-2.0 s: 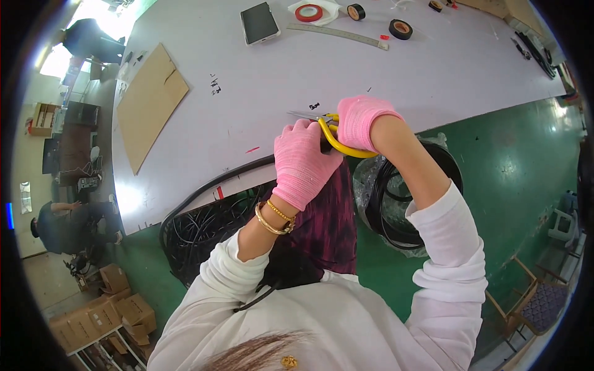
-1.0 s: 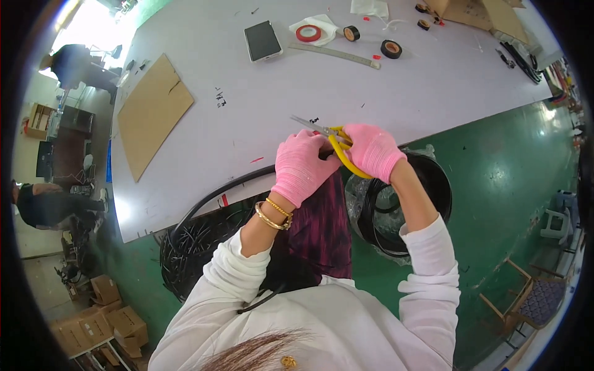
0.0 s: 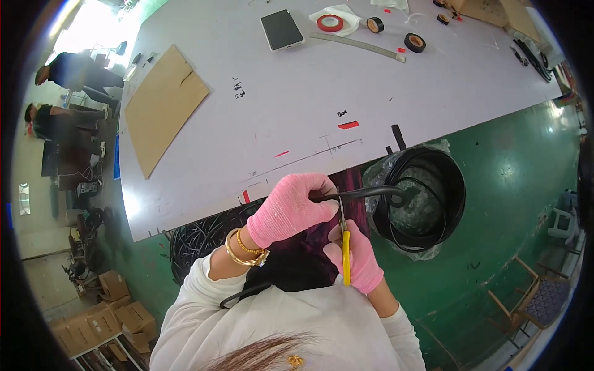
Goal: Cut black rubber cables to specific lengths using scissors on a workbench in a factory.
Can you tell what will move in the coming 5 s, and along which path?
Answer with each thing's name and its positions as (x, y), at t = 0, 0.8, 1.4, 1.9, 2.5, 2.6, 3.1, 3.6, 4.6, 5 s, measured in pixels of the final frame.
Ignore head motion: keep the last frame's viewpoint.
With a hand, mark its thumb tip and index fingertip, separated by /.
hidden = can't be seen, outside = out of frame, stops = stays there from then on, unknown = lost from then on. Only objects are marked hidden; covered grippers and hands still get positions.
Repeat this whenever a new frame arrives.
yellow-handled scissors: (345, 239) (342, 241) (349, 256) (337, 227) (239, 209) (219, 210) (203, 201) (205, 192) (204, 200) (319, 196)
black rubber cable: (320, 198) (322, 199) (320, 202) (197, 217) hidden hidden hidden hidden hidden hidden
black rubber cable: hidden hidden hidden (301, 239) (167, 223) (164, 222) (170, 210) (170, 209) (173, 212) (213, 220)
left hand: (330, 207)/(328, 201) (326, 201)/(339, 186) (316, 220)/(353, 211) (212, 231)/(218, 208) (129, 227)/(136, 222) (131, 226)/(137, 218) (149, 200)/(151, 208) (141, 202)/(151, 213) (148, 202)/(136, 200) (144, 213)/(133, 206)
right hand: (317, 249)/(336, 239) (321, 243)/(337, 242) (332, 262)/(344, 260) (327, 224)/(330, 224) (235, 223)/(237, 211) (217, 222)/(217, 208) (203, 206)/(198, 198) (206, 199)/(204, 192) (202, 206)/(200, 194) (307, 216)/(306, 204)

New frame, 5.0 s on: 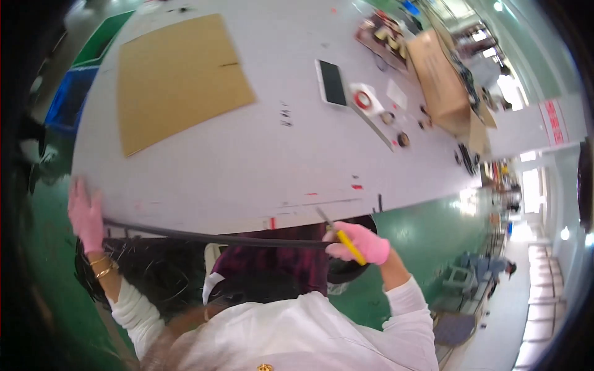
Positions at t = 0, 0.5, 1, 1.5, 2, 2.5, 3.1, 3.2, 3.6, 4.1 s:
yellow-handled scissors: (342, 237) (372, 204) (364, 199) (357, 194) (354, 193) (352, 193) (382, 253) (354, 272) (338, 269) (335, 267)
black rubber cable: (218, 239) (255, 221) (254, 220) (256, 216) (269, 213) (274, 214) (281, 215) (286, 220) (291, 227) (289, 227)
left hand: (90, 194)/(77, 178) (83, 191)/(73, 174) (82, 190)/(74, 173) (104, 192)/(97, 172) (354, 210)/(351, 199) (354, 209)/(349, 200) (349, 226)/(342, 219) (351, 231)/(345, 226) (350, 243)/(348, 238) (350, 241)/(348, 236)
right hand: (328, 250)/(326, 241) (366, 213)/(373, 209) (361, 209)/(372, 205) (362, 202)/(366, 203) (360, 201)/(364, 200) (359, 203)/(362, 203) (366, 249)/(369, 248) (344, 269)/(349, 268) (329, 266)/(329, 267) (331, 260)/(323, 265)

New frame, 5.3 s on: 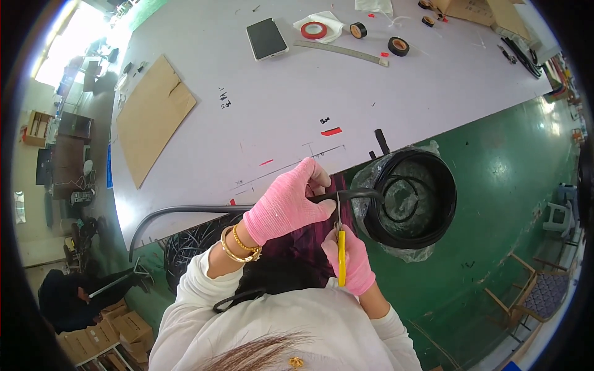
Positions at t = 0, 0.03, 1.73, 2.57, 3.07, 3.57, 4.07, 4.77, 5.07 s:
yellow-handled scissors: (341, 239) (341, 239) (336, 238) (296, 250) (280, 192) (236, 199) (228, 183) (249, 147) (239, 151)
black rubber cable: (213, 209) (214, 208) (142, 322) hidden hidden hidden hidden hidden hidden
black rubber cable: hidden hidden (321, 222) (139, 246) (153, 204) (166, 227) (173, 214) (177, 201) (175, 201)
left hand: (327, 204)/(320, 186) (326, 204)/(321, 186) (187, 291)/(183, 265) (89, 248)/(89, 239) (128, 234)/(129, 225) (126, 228)/(124, 231) (143, 209)/(146, 220) (137, 210)/(143, 219) (137, 209)/(143, 218)
right hand: (324, 239)/(330, 243) (325, 239)/(329, 244) (326, 224)/(331, 213) (276, 254)/(275, 237) (271, 200)/(274, 192) (228, 201)/(234, 194) (220, 189)/(227, 179) (255, 171)/(252, 157) (236, 169)/(246, 157)

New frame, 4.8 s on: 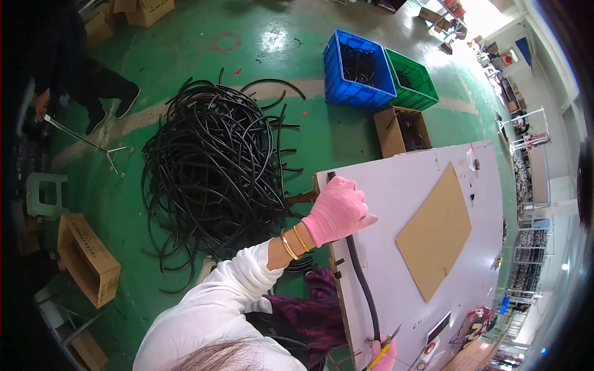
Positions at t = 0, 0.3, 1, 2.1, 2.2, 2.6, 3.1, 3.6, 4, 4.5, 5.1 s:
yellow-handled scissors: (386, 347) (388, 346) (388, 347) (377, 349) (370, 341) outside outside outside outside stops
black rubber cable: (358, 269) (359, 267) (360, 269) (357, 278) (356, 281) (343, 329) (341, 332) (338, 327) (343, 327) stops
left hand: (370, 220)/(352, 216) (371, 219)/(352, 215) (370, 217)/(351, 214) (359, 210)/(366, 185) (352, 201)/(364, 170) (333, 164)/(345, 139) (324, 144)/(338, 125) (325, 144)/(340, 125) (327, 138)/(345, 131) (328, 138)/(345, 129) (336, 146)/(349, 129)
right hand: (369, 347)/(376, 339) (376, 342)/(378, 339) (376, 342)/(372, 342) (367, 342)/(374, 340) (360, 338)/(367, 334) outside outside outside stops

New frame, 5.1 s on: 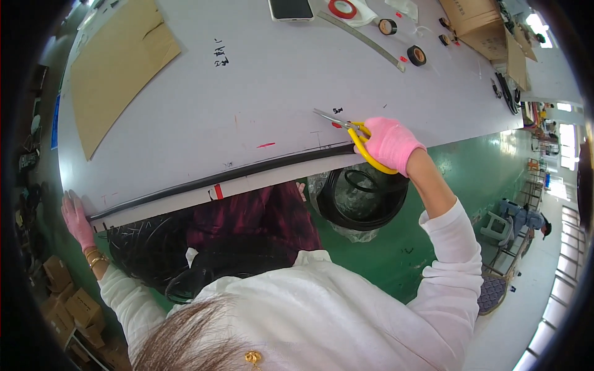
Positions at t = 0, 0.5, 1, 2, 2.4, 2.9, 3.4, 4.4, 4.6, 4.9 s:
yellow-handled scissors: (353, 134) (344, 128) (336, 129) (341, 245) (326, 241) (325, 240) (325, 245) (354, 234) (335, 244) (278, 254)
black rubber cable: (218, 178) (215, 176) (220, 180) (219, 232) (212, 242) (210, 243) (157, 277) hidden hidden hidden
long black rubber cable: hidden hidden hidden hidden hidden hidden hidden (312, 241) (257, 252) (186, 243)
left hand: (76, 202)/(66, 192) (329, 154)/(327, 133) (342, 150)/(330, 135) (335, 203)/(331, 194) (329, 214)/(327, 204) (328, 213)/(325, 204) (336, 216)/(356, 194) (260, 284)/(293, 262) (183, 292)/(203, 268) (156, 296)/(138, 269)
right hand: (355, 147)/(373, 140) (351, 136)/(362, 134) (346, 139)/(357, 136) (330, 244)/(326, 245) (309, 248)/(311, 240) (317, 231)/(315, 240) (316, 241)/(310, 247) (343, 235)/(344, 212) (315, 245)/(314, 243) (254, 251)/(257, 246)

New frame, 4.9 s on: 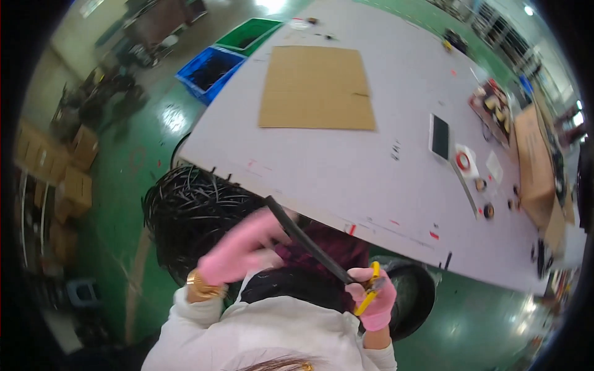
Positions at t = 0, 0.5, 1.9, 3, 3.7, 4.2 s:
yellow-handled scissors: (372, 288) (437, 273) (433, 227) (428, 227) (429, 234) (421, 247)
long black rubber cable: (308, 244) (277, 181) (293, 181) (287, 178) (287, 179) (294, 193)
left hand: (273, 256)/(295, 228) (203, 148)/(206, 143) (239, 141)/(231, 152) (235, 138)/(229, 150) (233, 138)/(226, 150) (223, 144)/(216, 129)
right hand: (357, 278)/(360, 277) (424, 270)/(426, 266) (420, 246)/(426, 245) (416, 242)/(420, 250) (415, 242)/(420, 244) (410, 249)/(414, 247)

